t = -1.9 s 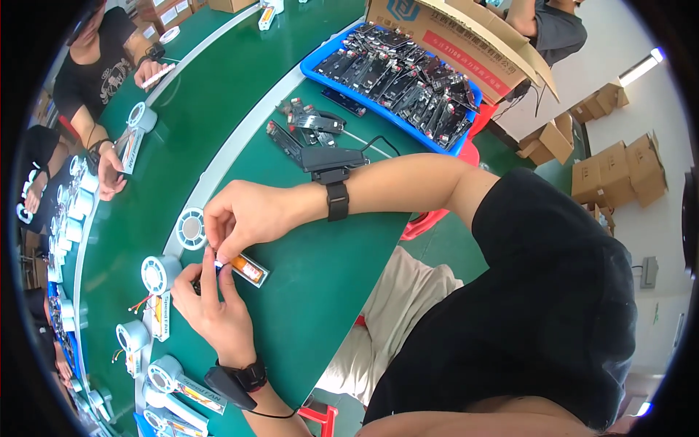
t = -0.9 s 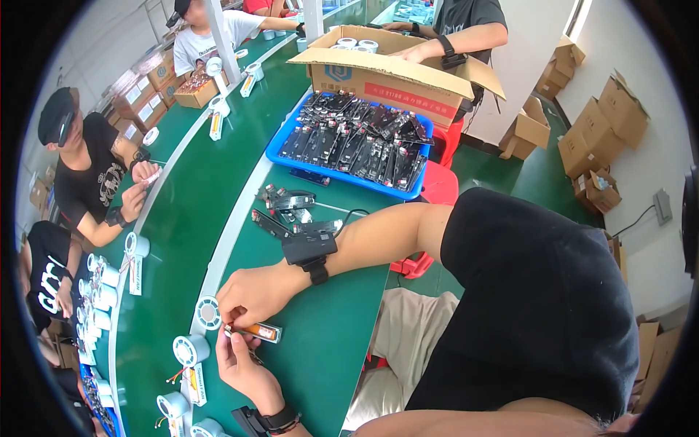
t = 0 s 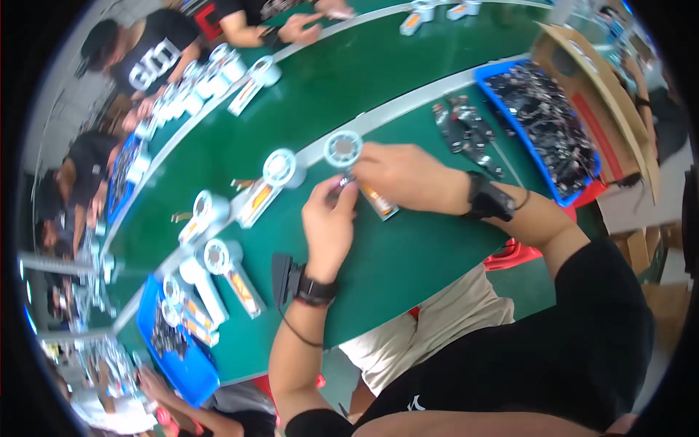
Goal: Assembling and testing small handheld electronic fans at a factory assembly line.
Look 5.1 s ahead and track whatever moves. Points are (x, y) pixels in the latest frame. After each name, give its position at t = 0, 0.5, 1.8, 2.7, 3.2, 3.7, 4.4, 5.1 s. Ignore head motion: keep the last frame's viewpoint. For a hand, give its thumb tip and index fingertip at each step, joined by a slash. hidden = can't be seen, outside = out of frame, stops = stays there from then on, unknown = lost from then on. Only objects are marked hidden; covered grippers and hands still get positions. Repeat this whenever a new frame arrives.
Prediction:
light blue handheld fan: (358, 172) (358, 172) (358, 172) (358, 172) (358, 172) (358, 172) (358, 172) (343, 158)
black circuit board: (342, 185) (353, 176) (310, 209) (345, 204) (337, 203) (335, 194) (340, 193) (339, 173)
left hand: (355, 184)/(349, 179) (362, 181)/(355, 177) (323, 193)/(329, 185) (351, 190)/(348, 188) (344, 191)/(341, 188) (343, 187)/(337, 189) (373, 210)/(347, 180) (352, 204)/(339, 186)
right hand: (377, 180)/(368, 173) (374, 172)/(368, 166) (359, 192)/(362, 187) (359, 180)/(357, 170) (355, 172)/(355, 166) (350, 172)/(349, 166) (351, 170)/(353, 166) (385, 240)/(370, 229)

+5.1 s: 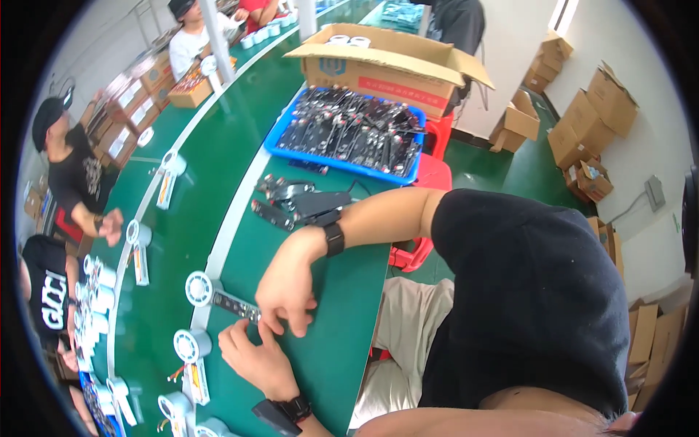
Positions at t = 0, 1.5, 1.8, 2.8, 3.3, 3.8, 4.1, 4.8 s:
light blue handheld fan: (222, 299) (171, 427) stops
light blue handheld fan: (193, 363) (208, 345) (213, 341) (234, 331) (246, 325) stops
light blue handheld fan: (139, 250) (139, 250) (139, 250) (139, 250) (139, 250) (139, 250) (139, 250) (126, 368)
black circuit board: (237, 306) (173, 421) stops
black circuit board: hidden hidden hidden hidden (265, 323) (215, 340) (227, 331) (233, 306)
left hand: (259, 327)/(239, 321) (217, 346)/(191, 346) (222, 343)/(194, 337) (241, 327)/(217, 327) (271, 320)/(241, 312) (223, 333)/(200, 334) (228, 320)/(217, 315) (227, 395)/(218, 388)
right hand: (301, 335)/(287, 335) (249, 212)/(233, 212) (248, 221)/(233, 223) (243, 236)/(228, 236) (253, 310)/(242, 308) (170, 309)/(165, 305) (121, 331)/(111, 327) (131, 332)/(128, 336)

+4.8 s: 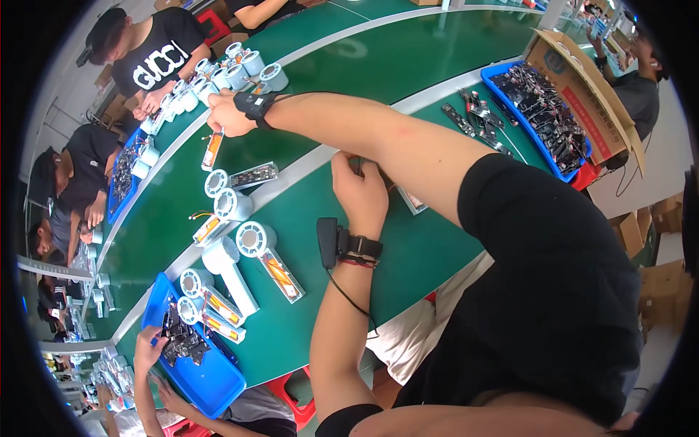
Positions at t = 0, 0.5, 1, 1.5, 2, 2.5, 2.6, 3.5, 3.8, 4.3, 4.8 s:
light blue handheld fan: (216, 135) (273, 154) (288, 187) stops
black circuit board: (356, 166) (347, 167) (345, 176) (353, 181) (371, 183) (364, 182) (365, 183) (366, 182) (365, 180) (365, 179) (370, 188)
left hand: (277, 236)/(273, 225) (357, 165)/(347, 160) (352, 169)/(341, 159) (356, 177)/(343, 160) (364, 187)/(355, 172) (367, 183)/(351, 168) (366, 184)/(351, 170) (364, 188)/(357, 168) (363, 187)/(355, 167) (361, 185)/(357, 170) (362, 191)/(361, 177)
right hand: (230, 126)/(222, 127) (288, 142)/(278, 141) (337, 146)/(324, 142) (396, 198)/(388, 192) (383, 170)/(371, 168) (383, 175)/(375, 167) (384, 175)/(377, 167) (383, 178)/(383, 170) (382, 178)/(383, 170) (382, 177)/(385, 170) (388, 181)/(383, 173)

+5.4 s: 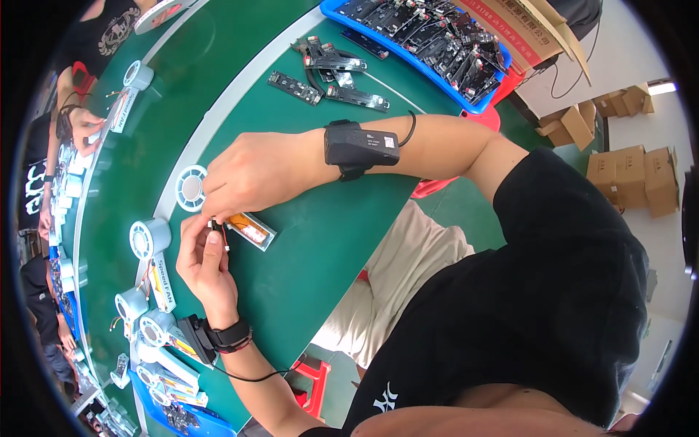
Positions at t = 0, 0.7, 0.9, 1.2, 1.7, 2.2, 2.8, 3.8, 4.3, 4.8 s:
black circuit board: (215, 232) (209, 229) (199, 237) (205, 229) (209, 233) (208, 224) (200, 219) (208, 245) (208, 245) (195, 230)
left hand: (213, 232)/(210, 215) (210, 233)/(199, 212) (211, 234)/(194, 214) (212, 230)/(194, 209) (218, 227)/(196, 209) (210, 224)/(193, 204) (206, 222)/(185, 203) (183, 227)/(181, 205) (184, 226)/(182, 207) (195, 231)/(183, 209)
right hand: (227, 215)/(222, 211) (219, 222)/(212, 219) (211, 205)/(203, 202) (217, 215)/(203, 216) (216, 213)/(208, 210) (216, 221)/(208, 206) (210, 216)/(188, 201) (234, 229)/(225, 227) (245, 226)/(233, 225) (220, 218)/(214, 211)

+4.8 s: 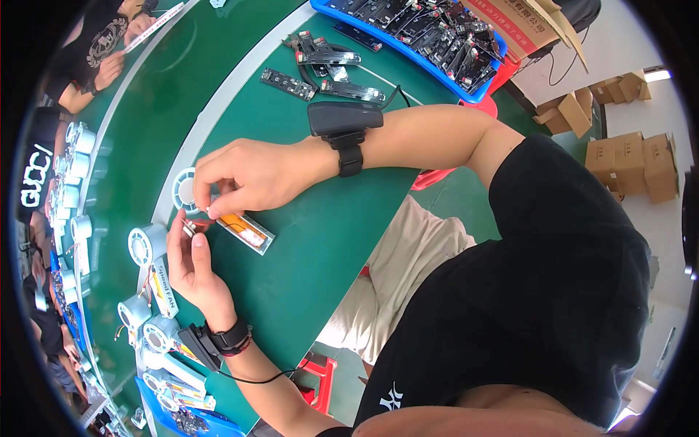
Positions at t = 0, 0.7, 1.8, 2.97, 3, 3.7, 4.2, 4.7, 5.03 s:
black circuit board: (192, 233) (203, 229) (217, 225) (199, 249) (199, 248) (194, 238) (207, 234) (222, 257) (215, 249)
left hand: (192, 234)/(179, 212) (206, 238)/(192, 211) (220, 236)/(206, 211) (226, 224)/(208, 205) (228, 224)/(209, 205) (216, 225)/(201, 206) (217, 223)/(209, 207) (221, 220)/(219, 212) (225, 219)/(219, 211)
right hand: (216, 220)/(210, 213) (215, 224)/(204, 222) (222, 218)/(204, 208) (221, 215)/(195, 206) (221, 215)/(196, 207) (220, 215)/(208, 208) (226, 212)/(219, 205) (240, 205)/(232, 199) (233, 203)/(234, 196)

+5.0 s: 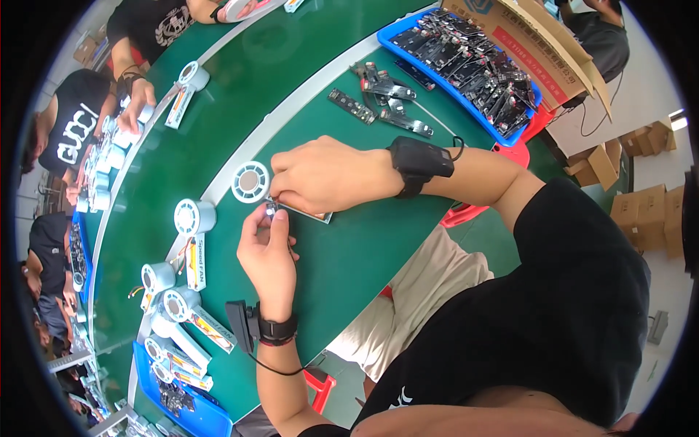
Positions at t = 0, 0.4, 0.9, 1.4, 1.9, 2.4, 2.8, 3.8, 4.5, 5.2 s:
light blue handheld fan: (277, 196) (277, 196) (277, 196) (280, 195) (225, 85) (204, 127) stops
light blue handheld fan: (194, 237) (194, 237) (194, 237) (194, 237) (193, 226) (244, 202) (266, 207) (266, 198) stops
black circuit board: (278, 223) (296, 232) (316, 199) (302, 212) (256, 159) (220, 114) stops
black circuit board: (352, 107) (352, 107) (352, 107) (352, 107) (348, 107) (344, 107) (273, 166) (254, 235) (263, 228) (260, 225)
left hand: (279, 210)/(273, 203) (269, 216)/(272, 206) (274, 199)/(270, 200) (281, 195)/(276, 205) (191, 221)/(170, 217) (255, 207)/(223, 190) (272, 204)/(228, 180) (239, 227)/(236, 205) (244, 222)/(246, 201) (246, 226)/(245, 203)
right hand: (290, 197)/(292, 191) (295, 201)/(301, 192) (283, 190)/(285, 179) (296, 205)/(299, 185) (233, 99)/(250, 86) (350, 102)/(333, 96) (272, 195)/(258, 179) (264, 226)/(260, 223) (271, 222)/(271, 219) (262, 210)/(261, 201)

